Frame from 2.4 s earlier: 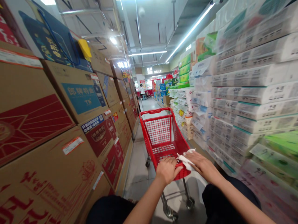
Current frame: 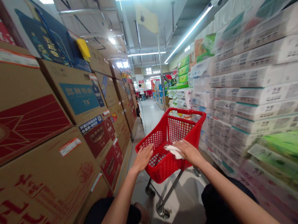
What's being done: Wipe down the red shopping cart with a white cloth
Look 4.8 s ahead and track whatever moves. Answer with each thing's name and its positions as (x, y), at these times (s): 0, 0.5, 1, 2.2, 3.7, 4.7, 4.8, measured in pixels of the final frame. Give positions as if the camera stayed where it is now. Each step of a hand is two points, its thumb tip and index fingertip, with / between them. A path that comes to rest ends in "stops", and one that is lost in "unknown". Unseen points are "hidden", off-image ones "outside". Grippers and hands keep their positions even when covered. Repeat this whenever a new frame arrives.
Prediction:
white cloth: (175, 151) (173, 152) (179, 146) (195, 139) (179, 150) (187, 143) (181, 148)
left hand: (152, 152)/(154, 145) (167, 159)/(164, 150) (164, 160)/(165, 152) (169, 162)/(169, 151) (170, 163)/(168, 152) stops
right hand: (177, 151)/(172, 146) (175, 154)/(169, 149) (181, 148)/(179, 148) (196, 143)/(191, 136) (185, 152)/(177, 145) (191, 147)/(184, 140) (187, 150)/(179, 143)

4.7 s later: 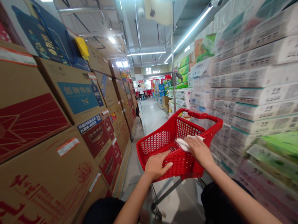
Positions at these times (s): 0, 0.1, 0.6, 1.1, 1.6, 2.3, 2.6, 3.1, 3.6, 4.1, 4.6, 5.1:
red shopping cart: (176, 148) (177, 148) (177, 148) (177, 148) (178, 150) (178, 150) (178, 150) (182, 150) (184, 150) (184, 150) (183, 149) (180, 148)
white cloth: (186, 143) (180, 148) (188, 143) (198, 138) (201, 140) (185, 148) (197, 142) (195, 144) (192, 148) (189, 151) (184, 152) (188, 147)
left hand: (171, 164)/(170, 151) (170, 164)/(170, 152) (168, 163)/(168, 152) (165, 163)/(166, 153) (163, 162)/(165, 153) (168, 165)/(170, 152) (168, 165)/(170, 152) (173, 165)/(174, 152) (176, 164)/(176, 152) (177, 162)/(176, 151) (179, 162)/(176, 153) (184, 163)/(177, 148)
right hand: (190, 146)/(184, 140) (186, 149)/(178, 143) (192, 146)/(185, 139) (202, 140)/(197, 134) (204, 144)/(198, 135) (189, 151)/(182, 143) (200, 146)/(193, 137) (199, 149)/(191, 140) (199, 152)/(190, 143) (197, 155)/(187, 146) (189, 158)/(182, 148) (191, 153)/(184, 143)

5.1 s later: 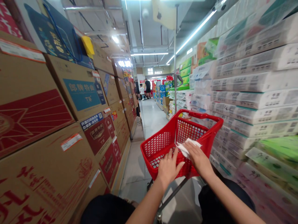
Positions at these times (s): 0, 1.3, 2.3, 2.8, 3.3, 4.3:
red shopping cart: (180, 148) (177, 149) (177, 148) (177, 147) (177, 148) (171, 147)
white cloth: (187, 147) (181, 156) (182, 161) (183, 164) (192, 157) (187, 166)
left hand: (183, 162)/(177, 148) (175, 173)/(172, 161) (180, 172)/(179, 167) (175, 173)/(173, 158) (175, 171)/(175, 159) (179, 172)/(176, 159)
right hand: (190, 154)/(184, 144) (185, 159)/(178, 150) (185, 167)/(178, 156) (185, 170)/(177, 159) (197, 162)/(191, 152) (187, 173)/(181, 162)

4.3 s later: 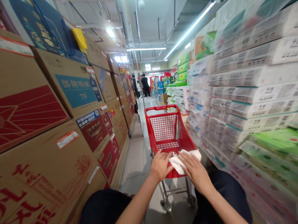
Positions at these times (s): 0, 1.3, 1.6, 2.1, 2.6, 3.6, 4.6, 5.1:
white cloth: (183, 161) (194, 154) (185, 163) (182, 160) (195, 155) (187, 153) (190, 151) (178, 148)
left hand: (176, 166)/(173, 154) (182, 169)/(179, 150) (182, 166)/(180, 148) (170, 154)/(169, 142) (181, 159)/(178, 144) (176, 155)/(176, 143) (165, 151)/(166, 139) (166, 152)/(167, 140)
right hand: (184, 167)/(178, 156) (195, 160)/(191, 149) (186, 168)/(181, 156) (183, 164)/(178, 153) (195, 161)/(193, 149) (182, 156)/(180, 144) (190, 153)/(189, 141) (171, 155)/(170, 142)

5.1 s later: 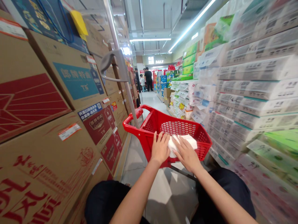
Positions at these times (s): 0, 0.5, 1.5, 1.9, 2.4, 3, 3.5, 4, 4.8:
white cloth: (183, 144) (184, 144) (195, 144) (183, 145) (212, 142) (203, 146) (188, 141) (188, 145) (166, 141)
left hand: (169, 147)/(171, 136) (171, 148)/(171, 135) (169, 149)/(172, 135) (171, 149)/(173, 135) (170, 150)/(171, 135) (170, 150)/(171, 135) (173, 147)/(174, 132) (170, 149)/(172, 133) (155, 141)/(159, 128)
right hand: (175, 151)/(174, 138) (181, 144)/(180, 135) (198, 146)/(197, 136) (178, 147)/(177, 136) (219, 137)/(223, 127) (201, 151)/(194, 141) (181, 145)/(180, 134) (189, 145)/(188, 140) (169, 140)/(166, 135)

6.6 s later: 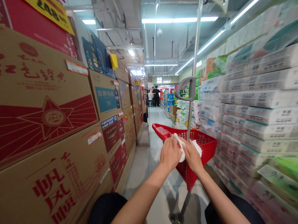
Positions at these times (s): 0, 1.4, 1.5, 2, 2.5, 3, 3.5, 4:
white cloth: (186, 148) (211, 153) (212, 152) (199, 144) (199, 143) (203, 144) (213, 145) (203, 144)
left hand: (178, 148)/(177, 137) (175, 142)/(176, 135) (175, 142)/(175, 135) (176, 143)/(177, 135) (180, 143)/(183, 139) (180, 142)/(182, 138) stops
right hand: (183, 147)/(178, 138) (200, 149)/(198, 140) (204, 147)/(202, 139) (188, 141)/(185, 134) (183, 138)/(180, 133) (188, 138)/(185, 134) (210, 137)/(206, 135) (200, 140)/(196, 134)

